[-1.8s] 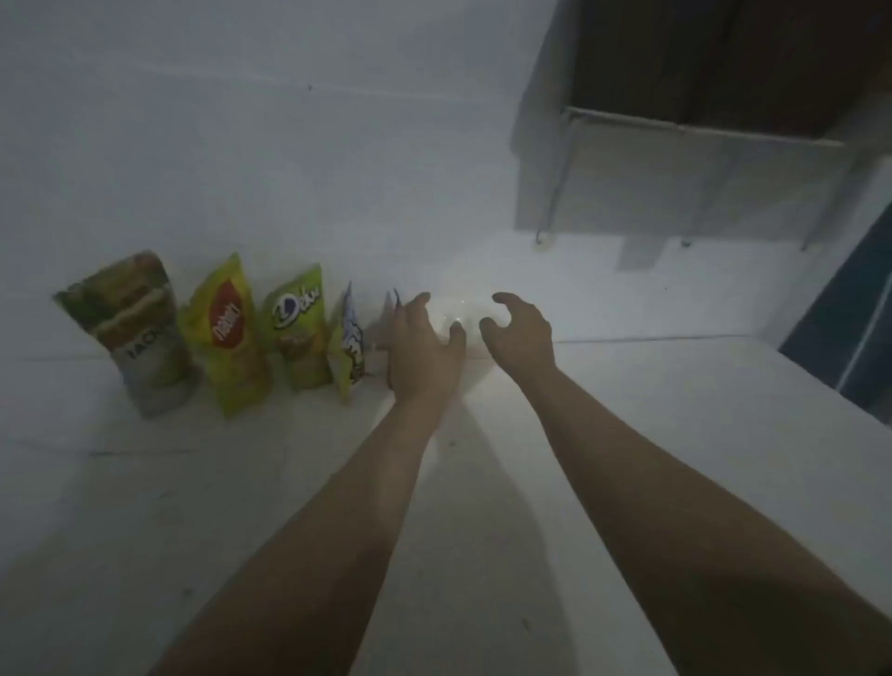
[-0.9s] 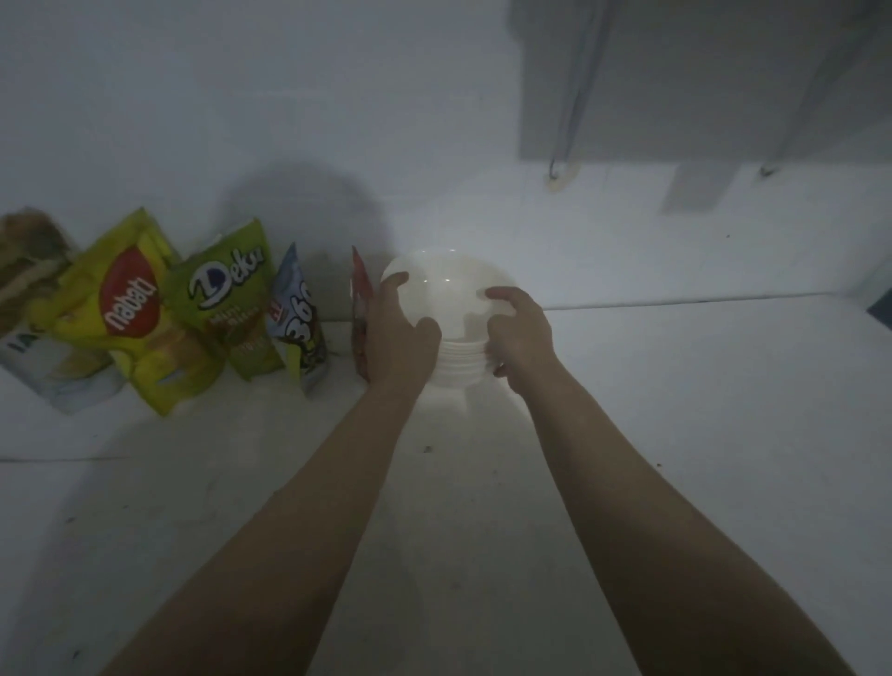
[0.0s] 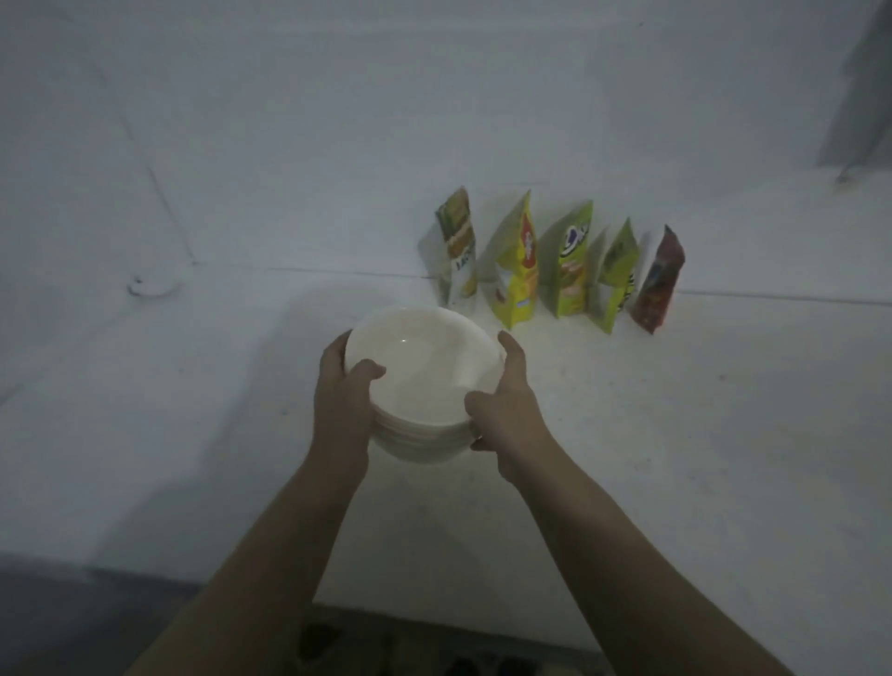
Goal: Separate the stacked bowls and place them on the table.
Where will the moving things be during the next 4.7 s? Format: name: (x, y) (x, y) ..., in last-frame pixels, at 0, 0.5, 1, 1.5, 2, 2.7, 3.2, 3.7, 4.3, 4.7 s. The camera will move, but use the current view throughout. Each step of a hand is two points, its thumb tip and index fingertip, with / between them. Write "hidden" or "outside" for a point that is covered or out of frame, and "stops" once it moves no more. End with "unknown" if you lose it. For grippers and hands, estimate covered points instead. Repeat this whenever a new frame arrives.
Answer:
small white bowl: (424, 368) (318, 401) (316, 363) (447, 345) (644, 363) (820, 385) stops
small white bowl: hidden hidden hidden hidden hidden (673, 386) (645, 390) (617, 335) (613, 360) (613, 360)
small white bowl: hidden hidden hidden hidden hidden hidden hidden (523, 378) (534, 402) (522, 370)
large white bowl: (424, 436) (326, 469) (323, 414) stops
left hand: (383, 372)/(365, 332) (252, 423)/(254, 377) (229, 381)/(237, 309) (375, 331)/(379, 294) (578, 342)/(574, 341) (644, 381)/(623, 372) (612, 377)/(594, 367) (474, 362)/(467, 369) (474, 388)/(485, 385) (450, 346)/(451, 335)
right hand: (472, 400)/(501, 328) (351, 417)/(385, 367) (352, 386)/(377, 340) (505, 372)/(515, 315) (742, 364)/(736, 318) (872, 416)/outside (712, 402)/(699, 374) (658, 363)/(661, 349) (658, 392)/(650, 399) (585, 382)/(573, 332)

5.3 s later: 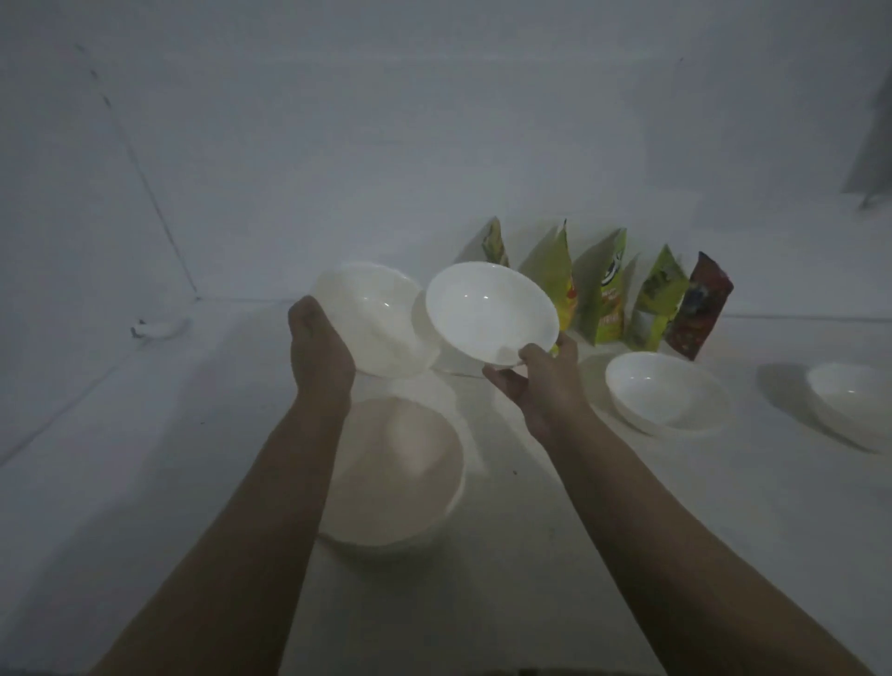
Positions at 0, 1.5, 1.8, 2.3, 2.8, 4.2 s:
small white bowl: (491, 314) (465, 372) stops
small white bowl: (374, 319) (321, 375) stops
large white bowl: (390, 471) (431, 446) (493, 474) (523, 501) (520, 432) (724, 409)
large white bowl: hidden (420, 484) (472, 479) (507, 505) (481, 436) (665, 419)
large white bowl: hidden (397, 505) (436, 485) (460, 505) (426, 461) (384, 471)
left hand: (302, 302)/(309, 298) (334, 432)/(358, 412) (432, 411)/(439, 377) (506, 427)/(514, 382) (389, 403)/(406, 386) (733, 459)/(718, 356)
right hand: (519, 356)/(546, 328) (474, 451)/(468, 429) (514, 432)/(492, 436) (504, 410)/(485, 432) (497, 402)/(483, 416) (720, 452)/(665, 434)

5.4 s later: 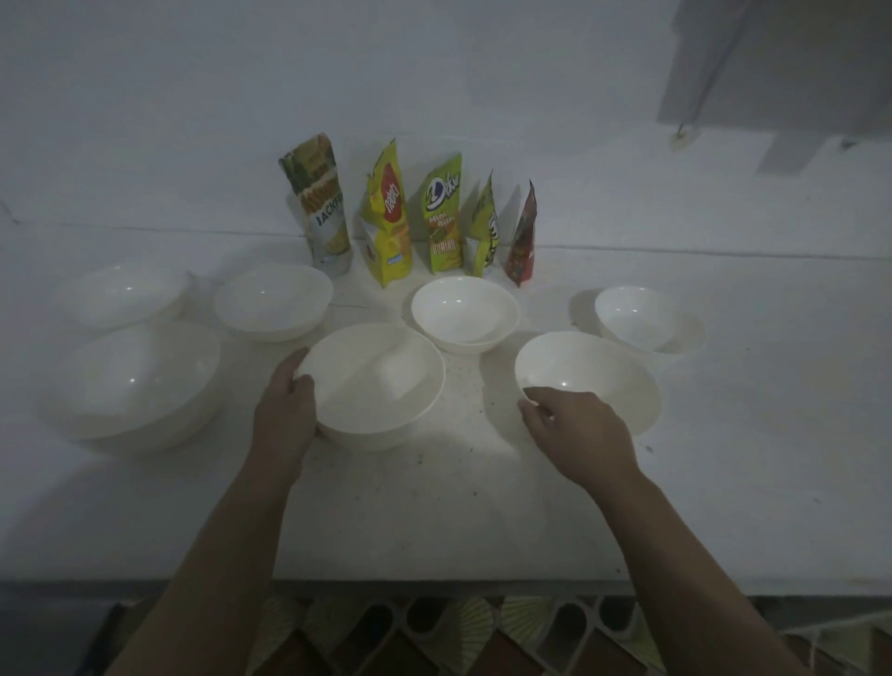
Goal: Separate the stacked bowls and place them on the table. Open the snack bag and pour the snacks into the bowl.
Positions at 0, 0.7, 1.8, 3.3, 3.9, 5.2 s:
jackfruit chips bag: (319, 203) (319, 203) (310, 170) outside outside outside
left hand: (308, 378)/(306, 345) (254, 288)/(256, 262) (307, 184)/(315, 188) outside outside outside
right hand: (527, 395)/(527, 400) (345, 277)/(341, 268) (308, 190)/(319, 180) outside outside outside

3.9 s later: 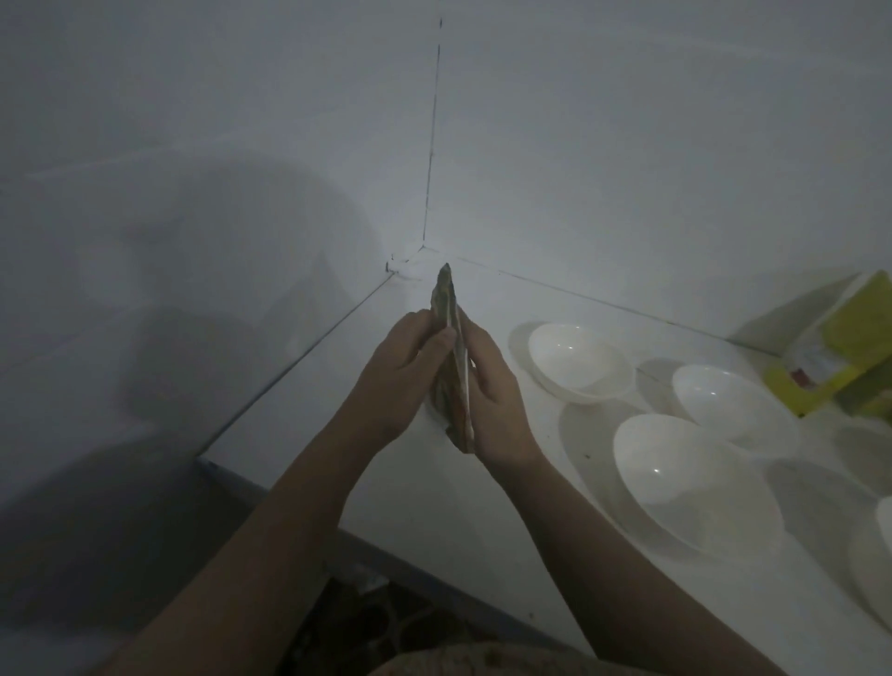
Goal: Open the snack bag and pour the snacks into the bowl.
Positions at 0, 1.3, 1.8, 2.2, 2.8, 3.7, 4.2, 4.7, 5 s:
jackfruit chips bag: (452, 360) (499, 343) (506, 331) (554, 301) (550, 292) (560, 278) (553, 268) (549, 262) (548, 261)
left hand: (446, 327)/(457, 348) (438, 304)/(439, 334) (419, 305)/(416, 320) (454, 277)/(470, 287) (464, 259)/(476, 265) (491, 224)/(498, 236) (497, 207)/(500, 223) (493, 200)/(495, 215) (489, 201)/(493, 214)
right hand: (454, 346)/(441, 306) (547, 318)/(548, 342) (581, 296)/(554, 303) (650, 271)/(628, 289) (609, 308)/(614, 347) (638, 246)/(620, 247) (623, 282)/(611, 281) stops

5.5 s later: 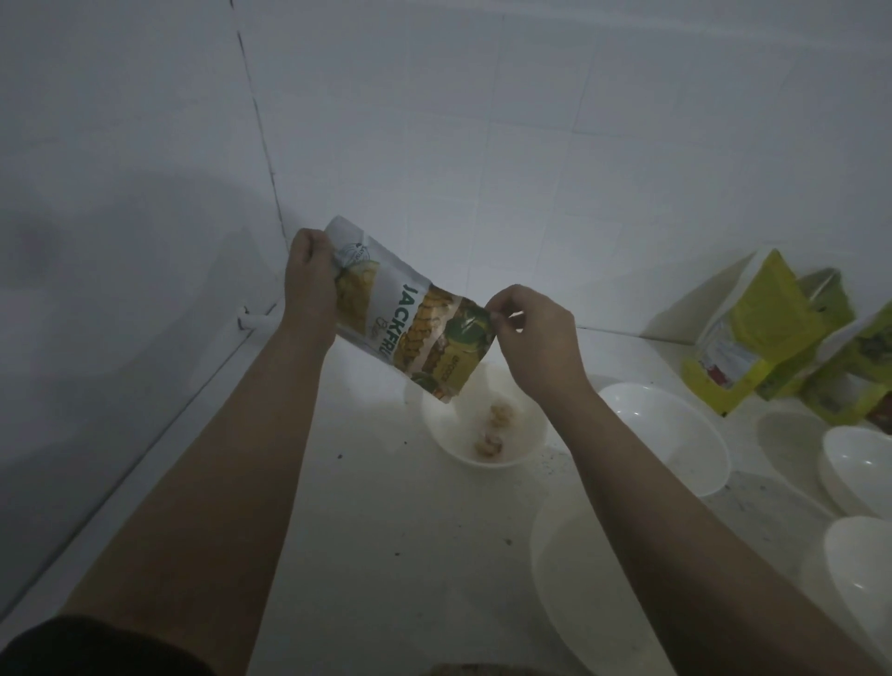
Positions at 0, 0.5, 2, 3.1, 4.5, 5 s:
jackfruit chips bag: (408, 309) (402, 311) (396, 307) (400, 301) (546, 329) (628, 347)
left hand: (325, 240)/(332, 258) (317, 242)/(323, 259) (309, 240)/(315, 255) (314, 231)/(321, 247) (451, 259)/(460, 275) (547, 268)/(554, 289)
right hand: (504, 311)/(490, 312) (496, 311)/(482, 314) (492, 297)/(477, 300) (500, 296)/(485, 300) (661, 313)/(648, 318) (730, 362)/(709, 361)

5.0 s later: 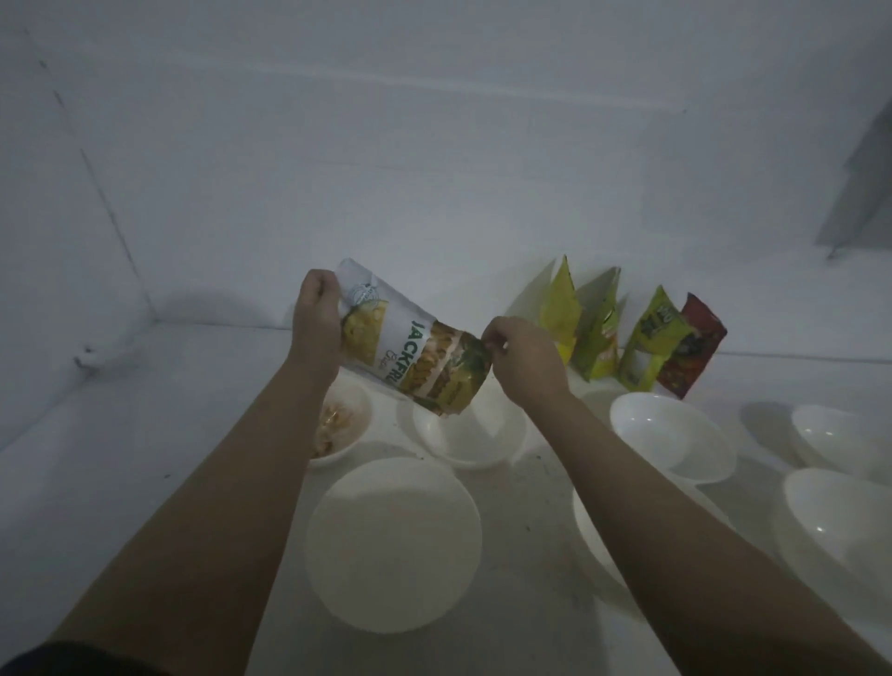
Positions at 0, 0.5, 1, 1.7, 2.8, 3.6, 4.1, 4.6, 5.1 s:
jackfruit chips bag: (411, 339) (410, 345) (409, 342) (453, 349) (481, 328) (485, 324) (474, 319) (600, 273) outside
left hand: (333, 278)/(335, 294) (330, 279)/(333, 300) (332, 276)/(337, 291) (419, 257)/(422, 274) (448, 282)/(455, 277) (464, 361)/(462, 348) (437, 279)/(445, 274) (527, 323)/(491, 293) outside
right hand: (496, 343)/(484, 344) (500, 345)/(489, 349) (500, 343)/(492, 348) (439, 250)/(431, 259) (554, 306)/(521, 306) (538, 262)/(525, 266) (482, 337)/(486, 319) (605, 356)/(637, 331) outside

